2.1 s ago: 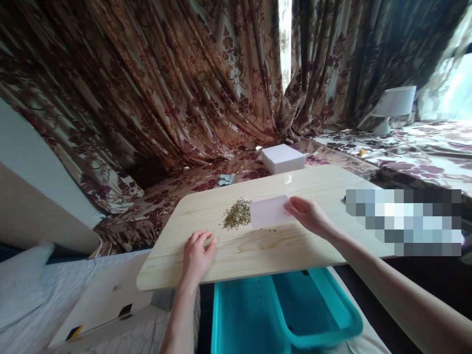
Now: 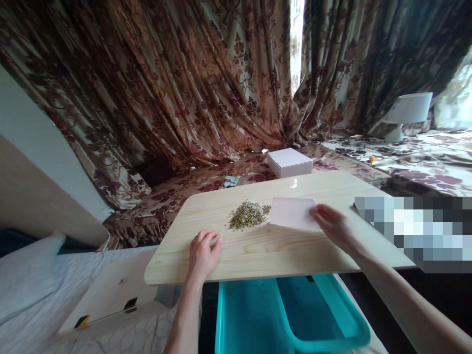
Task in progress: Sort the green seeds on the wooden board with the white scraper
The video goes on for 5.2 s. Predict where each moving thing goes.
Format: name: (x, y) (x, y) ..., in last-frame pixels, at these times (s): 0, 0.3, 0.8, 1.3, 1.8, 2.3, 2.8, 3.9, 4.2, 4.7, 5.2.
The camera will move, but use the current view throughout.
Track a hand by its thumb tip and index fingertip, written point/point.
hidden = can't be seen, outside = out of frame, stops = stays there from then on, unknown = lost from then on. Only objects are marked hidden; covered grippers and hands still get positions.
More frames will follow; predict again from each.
white plastic scraper: (293, 213) (287, 211) (284, 211) (282, 211) (287, 216) (292, 213) (292, 214) (296, 232) (316, 246) (286, 213) (273, 216)
right hand: (309, 212)/(309, 214) (303, 209)/(302, 212) (299, 207)/(299, 210) (296, 208)/(300, 214) (300, 209)/(305, 217) (306, 208)/(311, 215) (307, 208)/(310, 213) (310, 216)/(313, 226) (328, 224)/(333, 233) (302, 207)/(304, 214) (288, 210)/(289, 217)

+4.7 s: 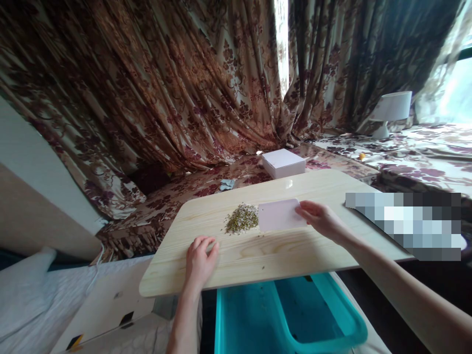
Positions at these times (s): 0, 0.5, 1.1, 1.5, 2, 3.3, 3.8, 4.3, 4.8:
white plastic scraper: (280, 215) (267, 219) (252, 234) (272, 242) (272, 217) (293, 252) (282, 212) (286, 217) (283, 220)
right hand: (293, 208)/(297, 216) (281, 212)/(283, 219) (268, 222)/(270, 226) (287, 233)/(292, 241) (287, 212)/(291, 218) (303, 230)/(307, 236) (297, 214)/(299, 215) (302, 219)/(299, 216) (300, 220)/(298, 217)

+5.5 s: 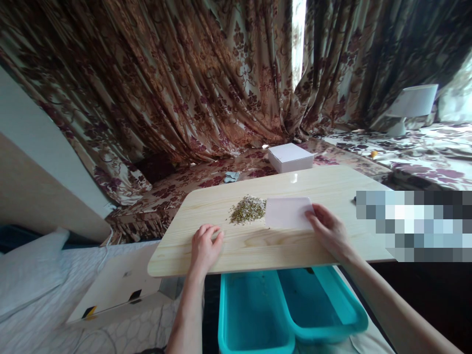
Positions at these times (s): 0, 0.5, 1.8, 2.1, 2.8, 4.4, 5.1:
white plastic scraper: (288, 213) (283, 212) (302, 213) (301, 224) (303, 204) (273, 254) hidden
left hand: (220, 232)/(221, 229) (220, 232)/(221, 229) (262, 250)/(268, 243) (226, 226)/(229, 226) (227, 230)/(225, 230) unknown
right hand: (307, 213)/(303, 210) (302, 210)/(299, 209) (318, 208)/(315, 208) (314, 215)/(311, 216) (319, 206)/(318, 205) (294, 256)/(291, 249) unknown

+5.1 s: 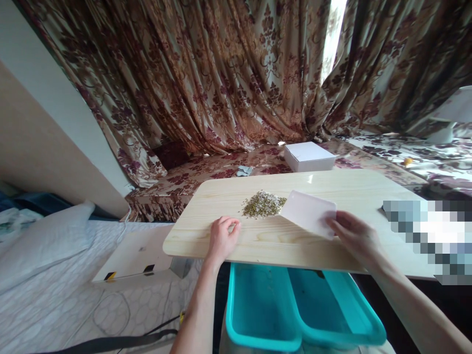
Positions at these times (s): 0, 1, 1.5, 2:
white plastic scraper: hidden (287, 244) (294, 241) (306, 212)

